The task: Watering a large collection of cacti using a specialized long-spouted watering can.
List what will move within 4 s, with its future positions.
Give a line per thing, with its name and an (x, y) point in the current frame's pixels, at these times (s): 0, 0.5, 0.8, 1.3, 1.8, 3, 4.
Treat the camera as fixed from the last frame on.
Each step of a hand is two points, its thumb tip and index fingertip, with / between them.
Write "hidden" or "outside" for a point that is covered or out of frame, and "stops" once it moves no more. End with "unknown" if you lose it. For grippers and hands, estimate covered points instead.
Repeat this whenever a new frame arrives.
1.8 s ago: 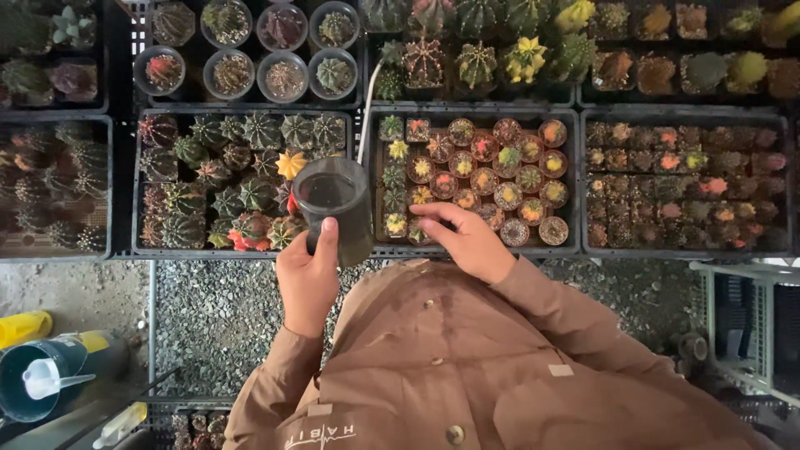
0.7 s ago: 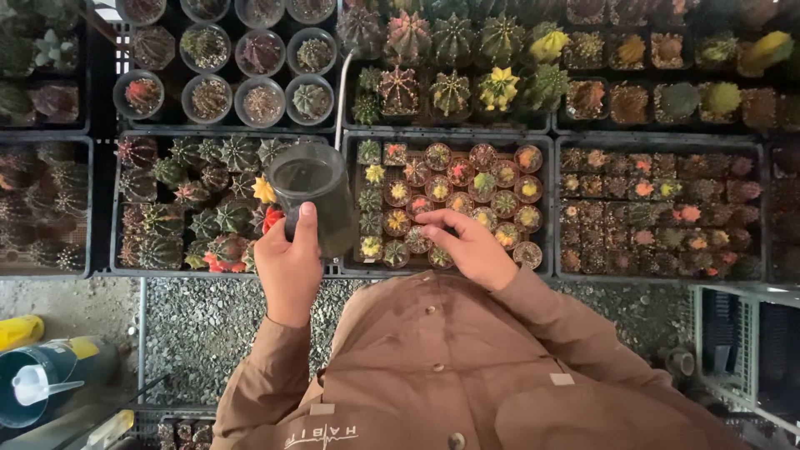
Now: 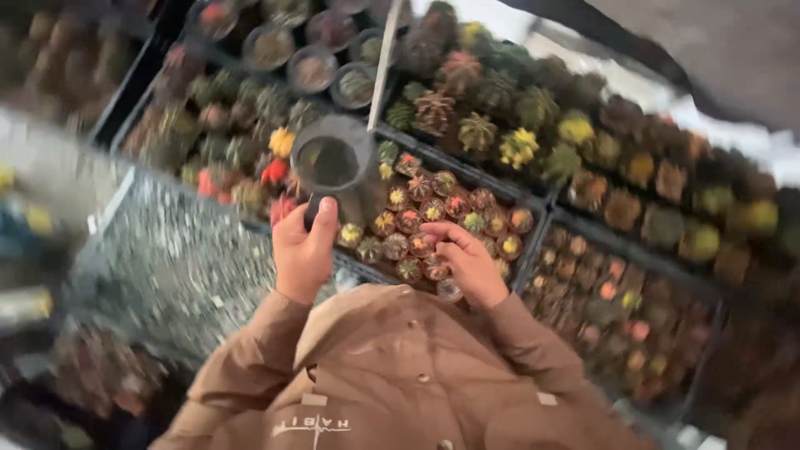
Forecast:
dark translucent long-spouted watering can: (338, 170) (227, 329) outside outside outside (145, 325) (379, 177)
left hand: (326, 203)/(331, 230) (236, 386)/(252, 377) outside outside outside (125, 388)/(144, 396) (370, 179)/(358, 216)
right hand: (440, 248)/(425, 231) (353, 275)/(342, 263) (203, 349)/(195, 344) outside outside (295, 320)/(284, 283) (398, 269)/(399, 219)

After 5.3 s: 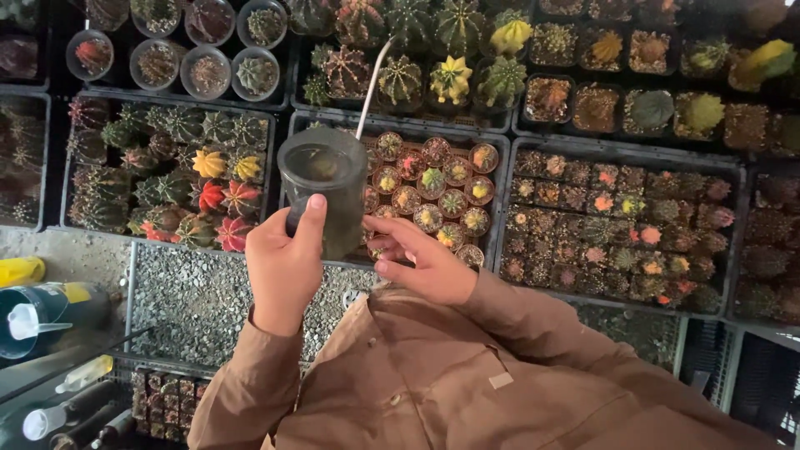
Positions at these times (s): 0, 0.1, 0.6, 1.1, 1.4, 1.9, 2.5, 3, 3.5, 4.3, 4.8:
dark translucent long-spouted watering can: (325, 185) (325, 185) (357, 183) (368, 181) (386, 174) (402, 169) (411, 126) (416, 97) (388, 103) (359, 101) (331, 105)
left hand: (318, 199)/(315, 241) (318, 200)/(316, 242) (349, 197)/(338, 239) (360, 194)/(346, 237) (379, 187)/(362, 229) (394, 182)/(377, 221) (402, 136)/(386, 177) (408, 105)/(396, 144) (381, 106)/(366, 153) (348, 105)/(343, 155) (319, 109)/(323, 156)
right hand: (380, 268)/(367, 221) (380, 268)/(367, 223) (404, 262)/(391, 219) (410, 261)/(398, 220) (420, 257)/(413, 218) (430, 253)/(424, 215) (432, 216)/(430, 179) (435, 192)/(433, 155) (416, 193)/(415, 153) (397, 193)/(391, 152) (378, 193)/(371, 152)

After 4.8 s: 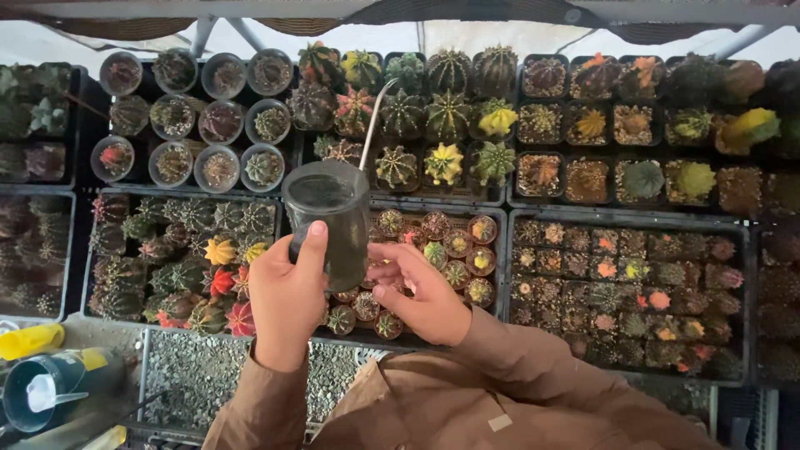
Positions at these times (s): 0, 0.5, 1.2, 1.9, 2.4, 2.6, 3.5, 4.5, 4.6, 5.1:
dark translucent long-spouted watering can: (329, 219) (313, 222) (288, 228) (262, 219) (253, 225) (240, 233) (94, 300) (150, 364) (150, 366) (183, 400)
left hand: (317, 226)/(323, 265) (301, 229)/(306, 274) (273, 236)/(287, 269) (246, 224)/(268, 256) (238, 236)/(257, 270) (224, 255)/(249, 281) (67, 326)/(80, 354) (132, 377)/(139, 392) (135, 378)/(143, 393) (167, 411)/(180, 434)
right hand: (378, 291)/(370, 250) (367, 295)/(357, 252) (348, 296)/(337, 255) (327, 285)/(315, 246) (318, 304)/(307, 262) (312, 327)/(299, 279) (242, 391)/(244, 367) (214, 398)/(218, 365) (213, 403)/(217, 368) (262, 417)/(256, 382)

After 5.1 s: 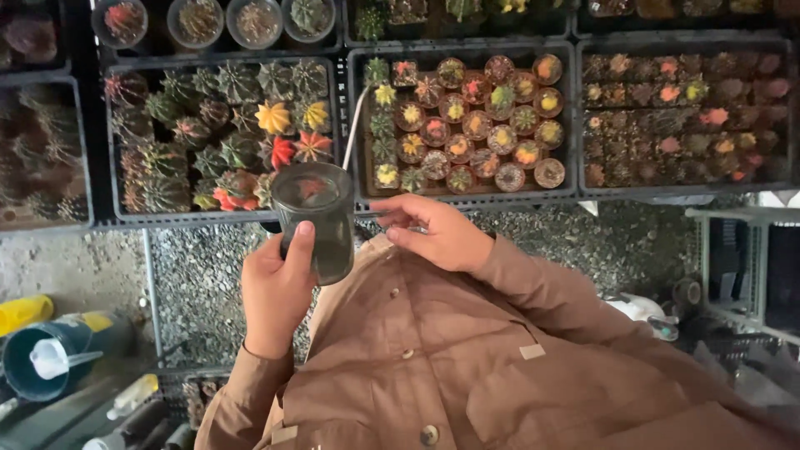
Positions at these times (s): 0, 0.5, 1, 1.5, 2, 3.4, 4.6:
dark translucent long-spouted watering can: (315, 217) (373, 232) (399, 242) (413, 235) (434, 235) (482, 213) (512, 205)
left hand: (305, 224)/(314, 257) (365, 242)/(368, 278) (391, 252)/(396, 286) (405, 246)/(403, 286) (427, 245)/(423, 281) (477, 223)/(458, 259) (508, 214)/(481, 246)
right hand: (392, 235)/(375, 208) (444, 242)/(423, 220) (465, 241)/(443, 219) (476, 240)/(454, 219) (487, 240)/(465, 219) (511, 238)/(490, 211) (534, 240)/(516, 210)

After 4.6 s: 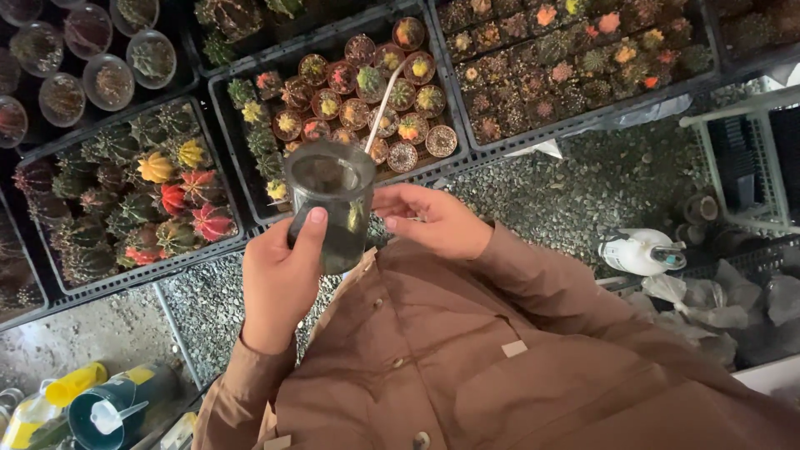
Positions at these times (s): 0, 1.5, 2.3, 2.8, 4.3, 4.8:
dark translucent long-spouted watering can: (330, 200) (290, 235) (264, 236) (253, 258) (76, 427) outside
left hand: (318, 212)/(315, 249) (276, 249)/(285, 285) (247, 250)/(261, 287) (238, 273)/(250, 315) outside outside
right hand: (389, 223)/(368, 196) (357, 252)/(331, 223) (336, 254)/(308, 218) (327, 269)/(292, 237) (81, 372)/(99, 340) outside

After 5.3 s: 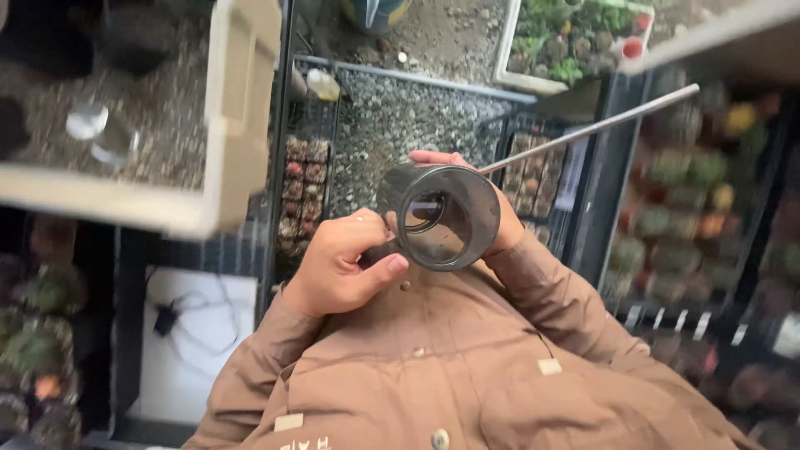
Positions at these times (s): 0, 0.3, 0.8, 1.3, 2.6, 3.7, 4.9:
dark translucent long-spouted watering can: (438, 214) (497, 7) outside outside outside outside outside
left hand: (403, 262)/(380, 258) outside (396, 38)/(380, 47) (389, 3)/(369, 1) outside outside outside
right hand: (455, 159)/(414, 156) outside outside outside outside outside outside

